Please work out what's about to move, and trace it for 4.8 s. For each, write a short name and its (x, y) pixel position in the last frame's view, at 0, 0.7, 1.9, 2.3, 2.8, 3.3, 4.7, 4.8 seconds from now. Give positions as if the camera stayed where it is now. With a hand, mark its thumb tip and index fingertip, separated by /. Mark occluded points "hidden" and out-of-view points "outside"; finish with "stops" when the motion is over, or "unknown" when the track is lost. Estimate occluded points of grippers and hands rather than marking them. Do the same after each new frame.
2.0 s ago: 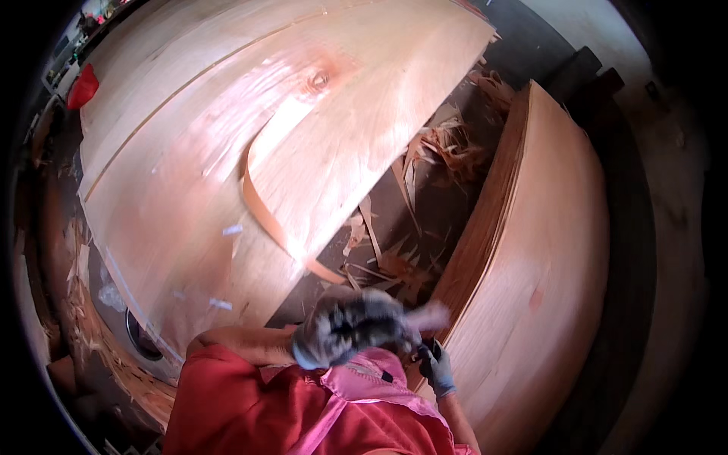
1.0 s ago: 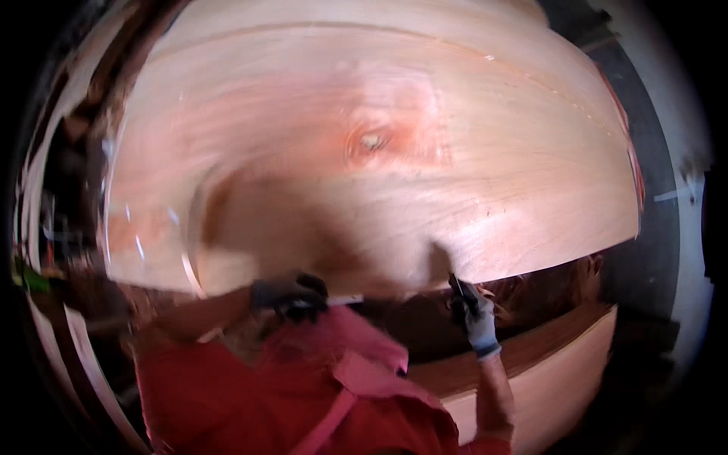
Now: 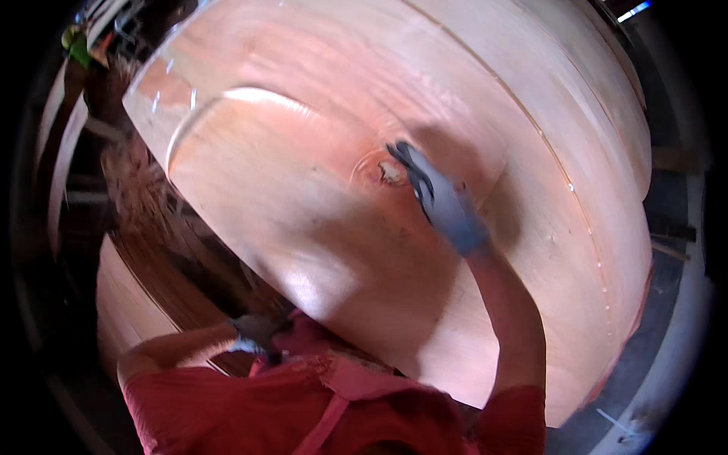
black utility knife: (394, 151) (344, 115) (486, 131) (400, 68) (393, 66) (451, 119) (518, 108) (500, 128)
wide reddish veneer offcut: hidden hidden hidden hidden hidden hidden (457, 53) (439, 69)
left hand: (282, 364)/(291, 325) (275, 191)/(274, 154) (341, 106)/(336, 69) (403, 116)/(386, 79) (402, 114)/(387, 79) (398, 109)/(388, 73) (388, 109)/(383, 71) (387, 105)/(391, 67)
right hand: (413, 183)/(401, 157) (369, 122)/(348, 112) (501, 154)/(489, 121) (418, 79)/(406, 64) (413, 76)/(397, 64) (471, 136)/(451, 117) (516, 113)/(517, 104) (492, 141)/(495, 130)

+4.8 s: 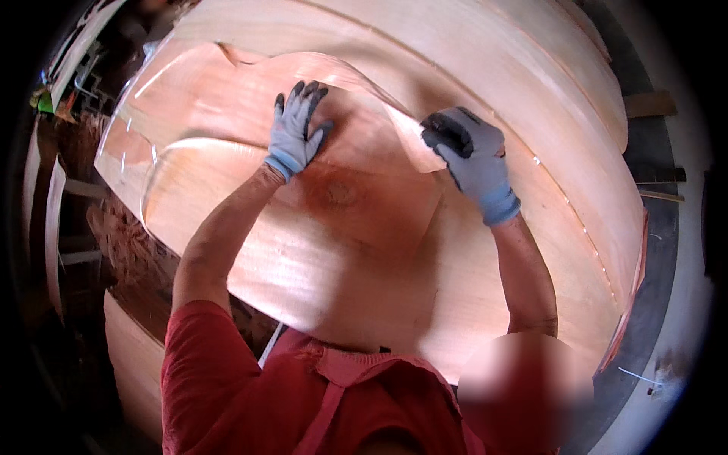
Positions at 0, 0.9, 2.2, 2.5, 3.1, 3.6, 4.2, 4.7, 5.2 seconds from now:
black utility knife: (433, 125) (391, 120) (384, 133) (382, 134) (393, 139) stops
white perforated tape strip: (271, 344) (271, 344) (271, 344) (271, 344) (264, 355) (260, 346) (318, 258) (366, 243) (358, 251)
curled narrow veneer strip: (188, 142) (188, 142) (156, 261) (169, 276) hidden hidden hidden hidden hidden
wide reddish veneer offcut: (358, 82) (320, 156) (141, 220) (145, 269) hidden hidden hidden hidden hidden
left hand: (328, 123)/(323, 86) (275, 136)/(303, 101) (101, 265)/(100, 261) (179, 333)/(167, 331) (249, 344)/(252, 330) (230, 358)/(237, 359) (328, 250)/(333, 250) (426, 194)/(419, 199) (416, 195)/(415, 204)
right hand: (427, 141)/(429, 129) (392, 132)/(399, 122) (404, 142)/(401, 128) (408, 141)/(400, 129) (402, 226)/(393, 217) (397, 244)/(394, 225) (444, 226)/(455, 207) (446, 214)/(460, 186) (435, 206)/(430, 182)

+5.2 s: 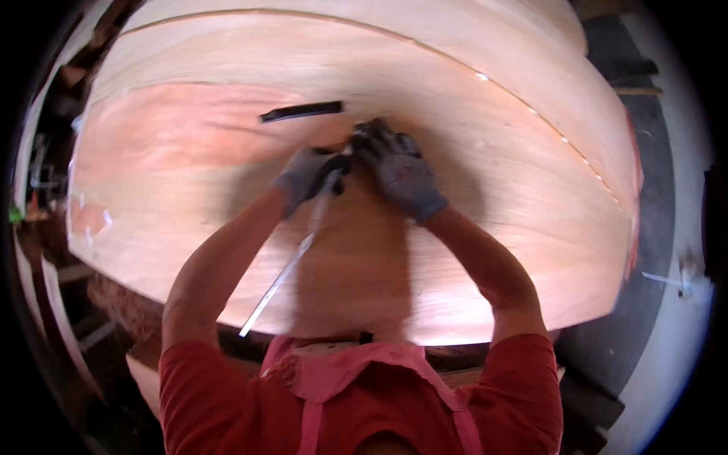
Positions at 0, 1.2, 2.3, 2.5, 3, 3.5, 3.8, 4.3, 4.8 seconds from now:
white perforated tape strip: (309, 237) (303, 253) (205, 267) (206, 269) (184, 221) (242, 155) (246, 162) (198, 169) (197, 166)
left hand: (347, 159)/(350, 168) (274, 185)/(280, 190) (183, 183)/(188, 184) (200, 196)/(208, 207) (170, 192)/(168, 188) (269, 95)/(270, 109) (270, 109)/(266, 120) (192, 90)/(197, 97) (186, 91)/(194, 93)
right hand: (372, 163)/(358, 140) (299, 176)/(272, 160) (245, 184)/(223, 173) (247, 180)/(220, 165) (246, 183)/(229, 174) (288, 101)/(279, 71) (295, 109)/(278, 93) (233, 80)/(217, 57) (208, 86)/(194, 65)

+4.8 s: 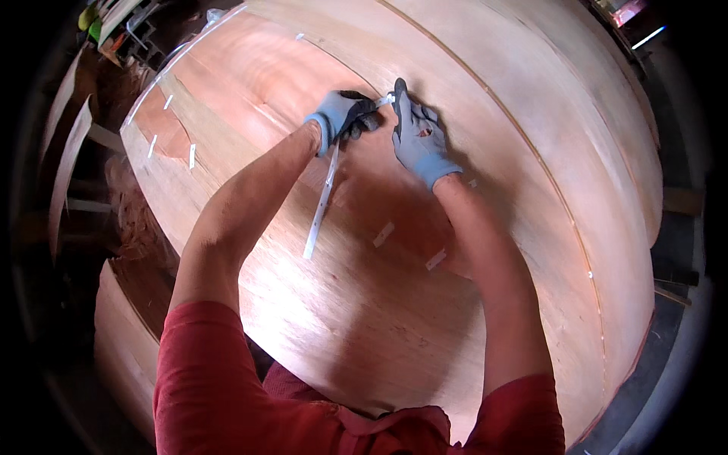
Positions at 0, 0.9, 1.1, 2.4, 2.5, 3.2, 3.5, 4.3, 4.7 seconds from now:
black utility knife: (467, 231) (467, 231) (467, 231) (467, 231) (467, 231) (470, 228) (483, 231) (159, 172) (173, 112)
white perforated tape strip: (330, 182) (235, 210) (240, 213) (220, 163) (159, 151) hidden hidden hidden hidden
left hand: (378, 104)/(380, 111) (249, 154)/(259, 164) (255, 155)/(264, 163) (192, 112)/(193, 117) (175, 110)/(173, 116) (197, 357)/(193, 356) (198, 380)/(201, 353) (151, 287)/(155, 281) (134, 249)/(136, 242)
right hand: (404, 120)/(402, 84) (318, 141)/(309, 102) (283, 164)/(274, 126) (213, 114)/(207, 105) (210, 113)/(207, 104) (483, 241)/(485, 214) (498, 244)/(495, 226) (187, 164)/(190, 171) (199, 117)/(195, 99)

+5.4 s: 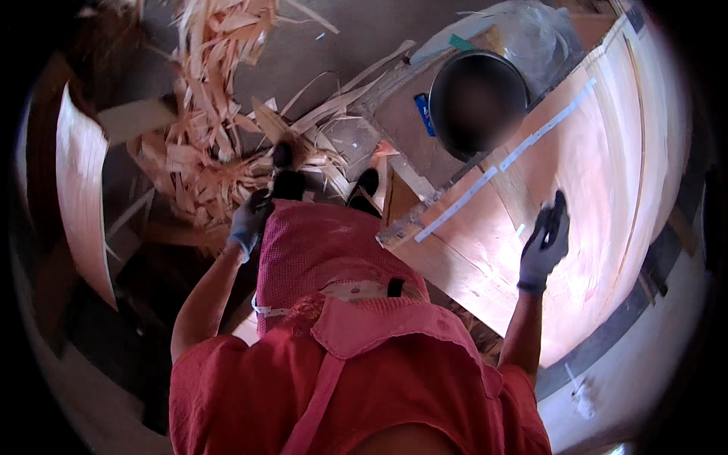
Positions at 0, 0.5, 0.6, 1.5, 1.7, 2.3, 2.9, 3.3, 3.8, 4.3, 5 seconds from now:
black utility knife: (555, 214) (533, 163) (536, 155) (512, 175) (516, 181) (533, 199) hidden hidden hidden hidden (581, 118)
large patched veneer sheet: (574, 245) (574, 245) (574, 245) (574, 245) (574, 245) (574, 245) (574, 245) (575, 180) (574, 198) (550, 232) (520, 230)
long thin wooden stick: (637, 193) (637, 193) (637, 193) (637, 193) (632, 176) (631, 177) (583, 238) (586, 226) (589, 214) (495, 98) (444, 64)
left hand: (267, 206)/(264, 194) (172, 120)/(176, 114) (178, 96)/(182, 90) (615, 49)/(628, 50) (618, 57)/(625, 59) (619, 67)/(624, 67) (614, 40)/(621, 42) (615, 25)/(610, 14) (633, 62)/(633, 58) (547, 165)/(544, 164) (626, 101)/(635, 116)
right hand: (548, 210)/(556, 194) (530, 162)/(544, 159) (532, 158)/(547, 154) (497, 146)/(518, 139) (501, 151)/(520, 146) (515, 141)/(538, 141) (491, 59)/(498, 78) (517, 49)/(507, 43) (512, 11)/(522, 61) (531, 39)/(556, 79) (593, 94)/(575, 126)

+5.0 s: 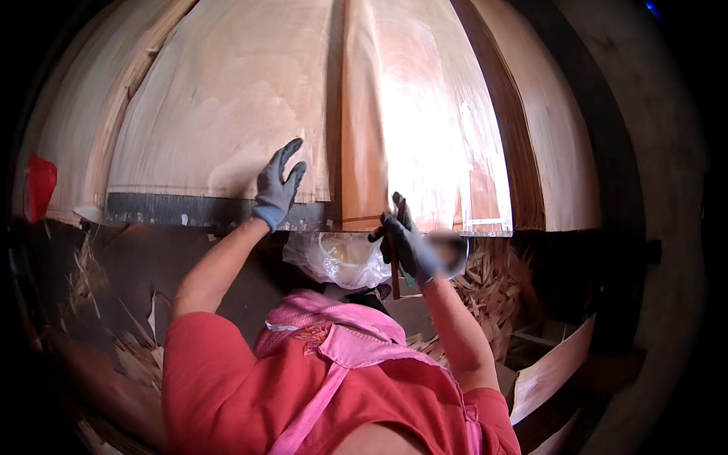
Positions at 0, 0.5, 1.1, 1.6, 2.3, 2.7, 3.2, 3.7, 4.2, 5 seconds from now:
black utility knife: (400, 207) (498, 195) (563, 200) (598, 208) (603, 240) (609, 241) (619, 238) (616, 227) (610, 214) hidden
large patched veneer sheet: (404, 108) (420, 99) (454, 109) (468, 133) (520, 186) (517, 176) (534, 149) (550, 149) (556, 141) (549, 147)
long thin wooden stick: (395, 267) (480, 120) (535, 100) (584, 143) (570, 298) (601, 237) (618, 185) (613, 181) (606, 163) hidden
left hand: (305, 164)/(299, 141) (284, 181)/(283, 157) (394, 216)/(403, 183) (392, 216)/(400, 183) (451, 203)/(456, 180) (431, 201)/(440, 175) (510, 224)/(502, 209) (509, 191)/(509, 193) (531, 170)/(530, 172) (548, 176)/(541, 175)
right hand: (386, 219)/(396, 197) (474, 200)/(475, 196) (538, 205)/(540, 188) (578, 208)/(576, 200) (592, 238)/(591, 232) (602, 237)/(600, 231) (612, 234)/(611, 229) (611, 225)/(610, 224) (606, 213)/(606, 209) (594, 210)/(594, 207)

